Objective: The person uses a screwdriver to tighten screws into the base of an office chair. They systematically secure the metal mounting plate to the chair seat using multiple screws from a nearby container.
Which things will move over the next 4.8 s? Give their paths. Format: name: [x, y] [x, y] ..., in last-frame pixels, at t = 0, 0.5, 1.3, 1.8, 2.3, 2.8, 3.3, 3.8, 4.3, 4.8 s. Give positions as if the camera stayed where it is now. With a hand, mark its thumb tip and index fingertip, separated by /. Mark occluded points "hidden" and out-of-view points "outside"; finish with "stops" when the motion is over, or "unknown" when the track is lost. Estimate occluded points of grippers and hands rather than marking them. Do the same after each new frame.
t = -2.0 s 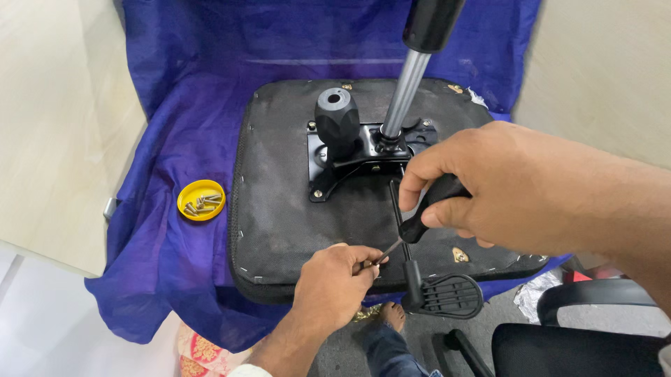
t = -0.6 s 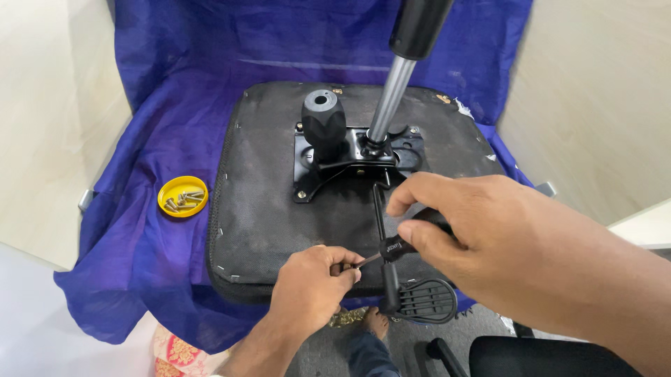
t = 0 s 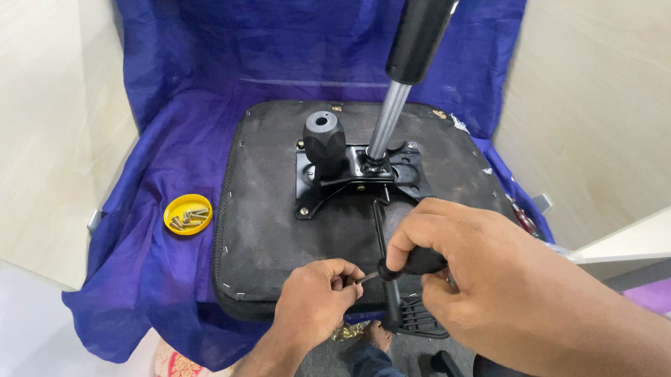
black-handled screwdriver: [407, 263] [406, 260] [403, 273] [412, 265] [403, 255] [415, 229] [413, 274] [418, 256] [429, 247] [408, 242]
small metal screw: [353, 284] [351, 282] [350, 285] [347, 292] [350, 295] [356, 293] [351, 297] [345, 296] [349, 297] [353, 299]
left hand: [360, 290]/[359, 281] [360, 290]/[355, 280] [358, 292]/[352, 283] [356, 302]/[347, 294] [357, 303]/[355, 292] [361, 303]/[352, 294] [363, 305]/[349, 299] [360, 304]/[346, 300] [358, 304]/[346, 299] [364, 308]/[347, 298]
right hand: [439, 286]/[415, 275] [418, 257]/[408, 237] [391, 275]/[388, 262] [408, 271]/[416, 263] [421, 272]/[400, 248] [379, 242]/[368, 229] [394, 299]/[407, 272] [411, 278]/[410, 259] [429, 251]/[399, 211] [404, 255]/[388, 225]

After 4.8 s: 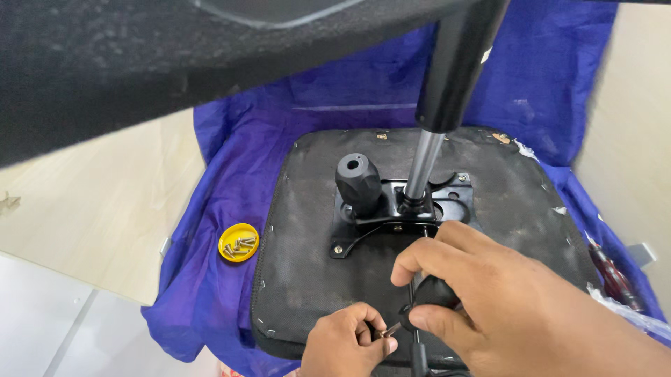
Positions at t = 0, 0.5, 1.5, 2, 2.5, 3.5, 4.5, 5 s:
black-handled screwdriver: [424, 302] [415, 295] [420, 306] [426, 305] [420, 283] [397, 301] [405, 303] [405, 303]
left hand: [392, 346]/[376, 332] [391, 344]/[378, 332] [386, 342]/[382, 320] [388, 342]/[379, 322] [386, 335]/[376, 322] [380, 339]/[376, 330] stops
right hand: [417, 317]/[404, 280] [406, 301]/[399, 277] [432, 294]/[435, 279] [433, 314]/[419, 293] [408, 299]/[402, 278] [402, 294]/[374, 246] [420, 292]/[420, 264] [433, 297]/[404, 267]

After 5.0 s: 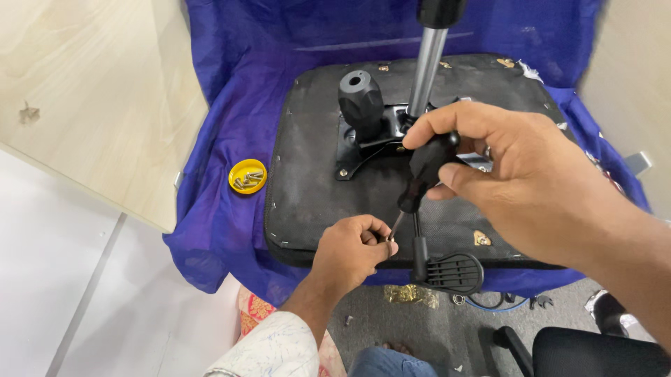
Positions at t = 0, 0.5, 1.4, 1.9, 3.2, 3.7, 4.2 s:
black-handled screwdriver: [418, 184] [419, 208] [433, 191] [433, 188] [441, 199] [456, 187] [443, 198]
right hand: [446, 174]/[417, 150] [408, 177]/[404, 142] [424, 195]/[429, 173] [436, 153]/[440, 166] [435, 192]/[423, 172] [461, 203]/[447, 191] [437, 184]/[433, 190]

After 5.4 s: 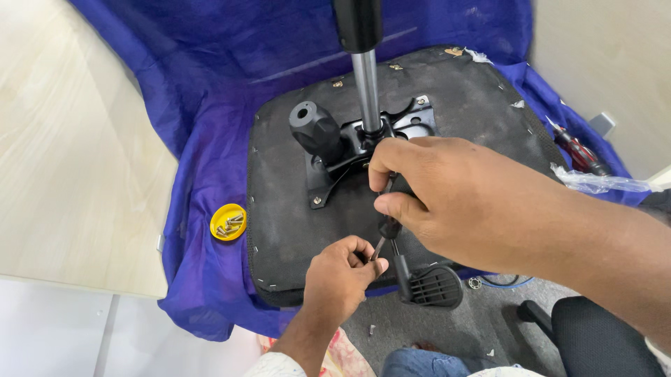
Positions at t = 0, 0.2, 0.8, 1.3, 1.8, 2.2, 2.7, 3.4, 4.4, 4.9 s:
black-handled screwdriver: [392, 218] [393, 216] [388, 223] [391, 215] [382, 218] [375, 205] [376, 209] [374, 213] [308, 197] [309, 166]
right hand: [374, 203]/[380, 186] [384, 220]/[378, 194] [372, 210]/[376, 210] [394, 228]/[375, 199] [363, 211]/[364, 205] [382, 214]/[354, 192] [364, 202]/[364, 187] [348, 201]/[341, 192] [312, 191]/[265, 13] [311, 142]/outside

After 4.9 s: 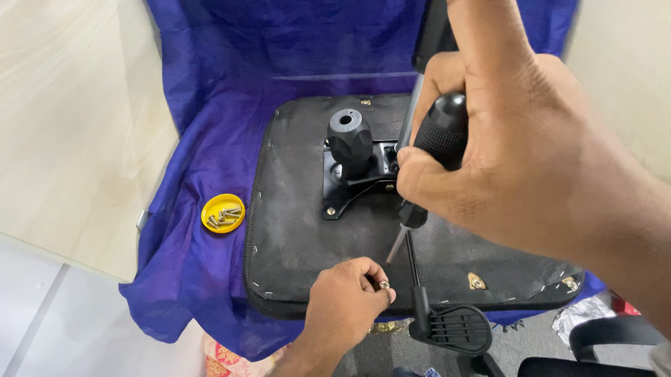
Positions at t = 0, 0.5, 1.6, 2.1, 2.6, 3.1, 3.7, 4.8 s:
black-handled screwdriver: [425, 178] [441, 234] [436, 243] [432, 233] [427, 238] [411, 246] [411, 244] [421, 241]
left hand: [393, 295]/[381, 293] [394, 294]/[383, 290] [383, 283]/[391, 286] stops
right hand: [425, 154]/outside [442, 221]/[419, 111] [439, 225]/[429, 162] [426, 238]/[428, 205] [420, 236]/[426, 205] [417, 251]/[401, 204] [406, 221]/[399, 206] [458, 244]/[417, 230]

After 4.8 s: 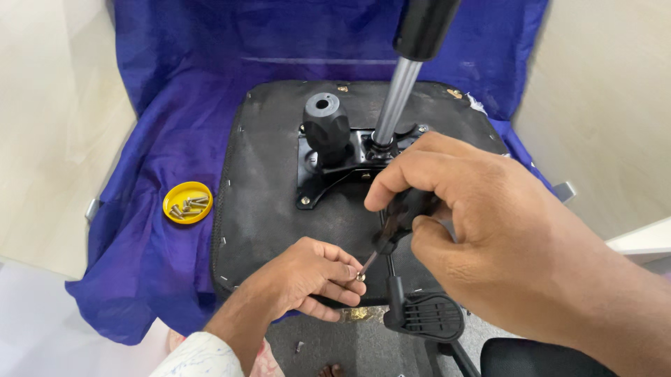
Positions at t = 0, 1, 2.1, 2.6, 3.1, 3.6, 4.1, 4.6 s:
black-handled screwdriver: [393, 228] [418, 245] [416, 255] [408, 249] [401, 247] [397, 238] [395, 238] [394, 261]
right hand: [430, 231]/[389, 216] [458, 261]/[414, 247] [459, 269]/[408, 257] [445, 262]/[396, 247] [425, 238]/[383, 202] [387, 192]/[398, 204] [386, 239]/[386, 211] [373, 236]/[374, 230]

